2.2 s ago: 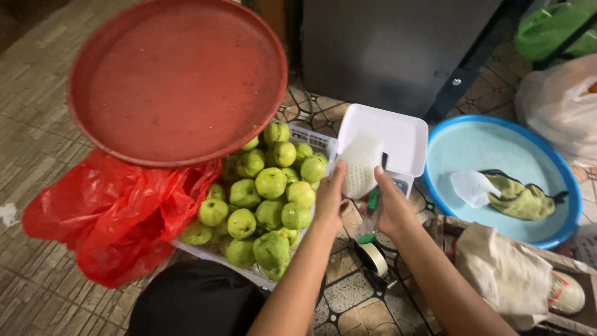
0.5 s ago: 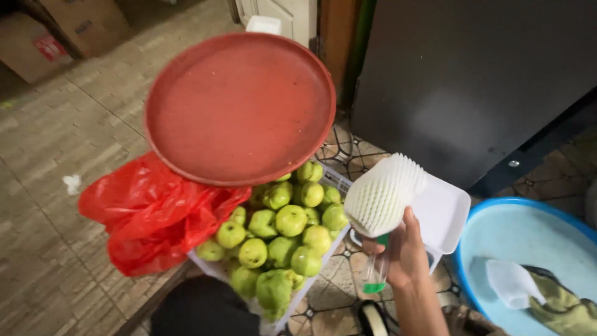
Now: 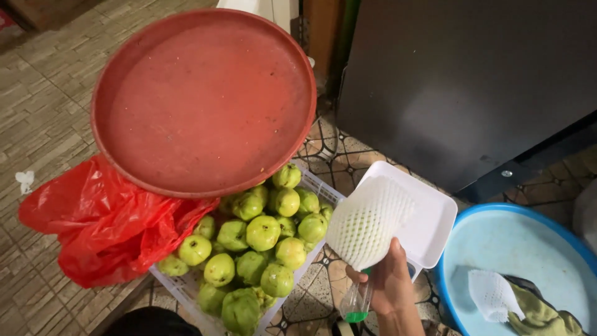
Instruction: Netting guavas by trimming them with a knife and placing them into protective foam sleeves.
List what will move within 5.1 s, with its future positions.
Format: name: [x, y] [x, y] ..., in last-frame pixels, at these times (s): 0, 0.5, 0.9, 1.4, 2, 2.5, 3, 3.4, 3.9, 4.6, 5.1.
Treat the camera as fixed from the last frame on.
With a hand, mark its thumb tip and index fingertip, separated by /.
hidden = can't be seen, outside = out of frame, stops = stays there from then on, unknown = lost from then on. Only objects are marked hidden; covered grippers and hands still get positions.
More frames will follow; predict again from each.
guava in white foam net sleeve: [368, 225] [361, 225] [346, 246] [322, 228] [313, 208] [303, 208] [303, 209] [304, 211] [301, 211] [315, 219] [305, 208]
clear and green utility knife: [360, 285] [357, 287] [350, 295] [359, 287] [365, 286] [343, 278] [353, 298] [355, 296] [342, 296] [352, 304] [345, 298]
right hand: [394, 240]/[369, 219] [391, 235]/[355, 222] [374, 247]/[350, 241] [348, 266]/[353, 239] [367, 281]/[364, 234] [342, 288]/[340, 247] [351, 287]/[341, 248] [355, 284]/[347, 249] [340, 287]/[333, 251] [352, 296]/[349, 259] [344, 290]/[341, 252]

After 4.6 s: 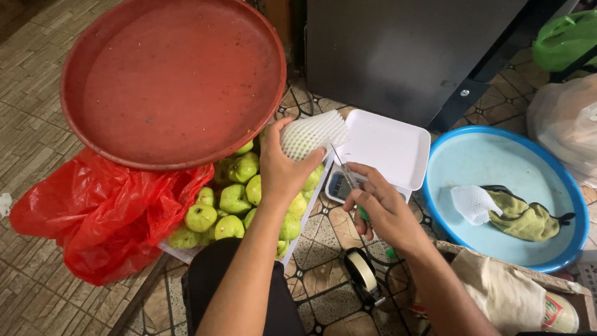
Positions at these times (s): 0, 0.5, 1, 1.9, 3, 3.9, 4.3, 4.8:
guava in white foam net sleeve: [312, 136] [300, 136] [325, 146] [336, 138] [313, 130] [333, 141] [331, 143] [322, 142]
clear and green utility knife: [359, 201] [352, 199] [355, 192] [360, 184] [360, 215] [368, 218] [366, 219] [362, 220]
left hand: [324, 153]/[289, 119] [312, 140]/[278, 126] [333, 142]/[304, 143] [340, 145]/[317, 139] [322, 129]/[286, 120] [350, 156]/[309, 118] [347, 161]/[309, 124] [338, 156]/[301, 122]
right hand: [358, 191]/[348, 167] [350, 190]/[340, 165] [349, 171]/[347, 166] [352, 158]/[349, 156] [358, 186]/[349, 156] [365, 180]/[354, 163] [361, 180]/[346, 166] [358, 184]/[347, 168]

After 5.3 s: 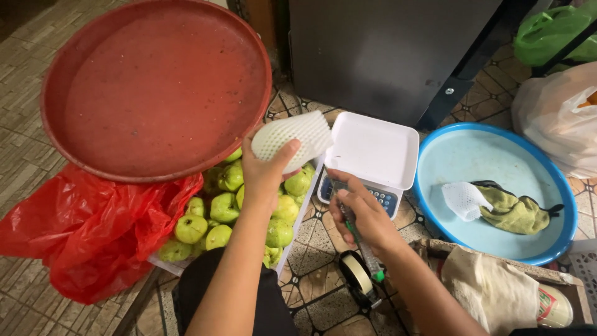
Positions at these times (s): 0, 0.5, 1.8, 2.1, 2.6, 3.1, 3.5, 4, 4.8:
guava in white foam net sleeve: [290, 141] [306, 150] [277, 195] stops
clear and green utility knife: [354, 227] [346, 218] [316, 229] [310, 232] [326, 222] [306, 211] [301, 209] [297, 212] [295, 206]
left hand: [298, 140]/[263, 128] [286, 146]/[277, 152] [277, 179]/[270, 181] [275, 187]/[267, 181] [279, 189]/[269, 182] [267, 185]/[261, 179] stops
right hand: [343, 191]/[330, 173] [341, 181]/[335, 173] [293, 206]/[301, 195] [290, 210]/[300, 195] [316, 200]/[311, 195] [305, 208]/[301, 199] [301, 209]/[300, 204] [294, 210]/[294, 196] [294, 202]/[291, 190]

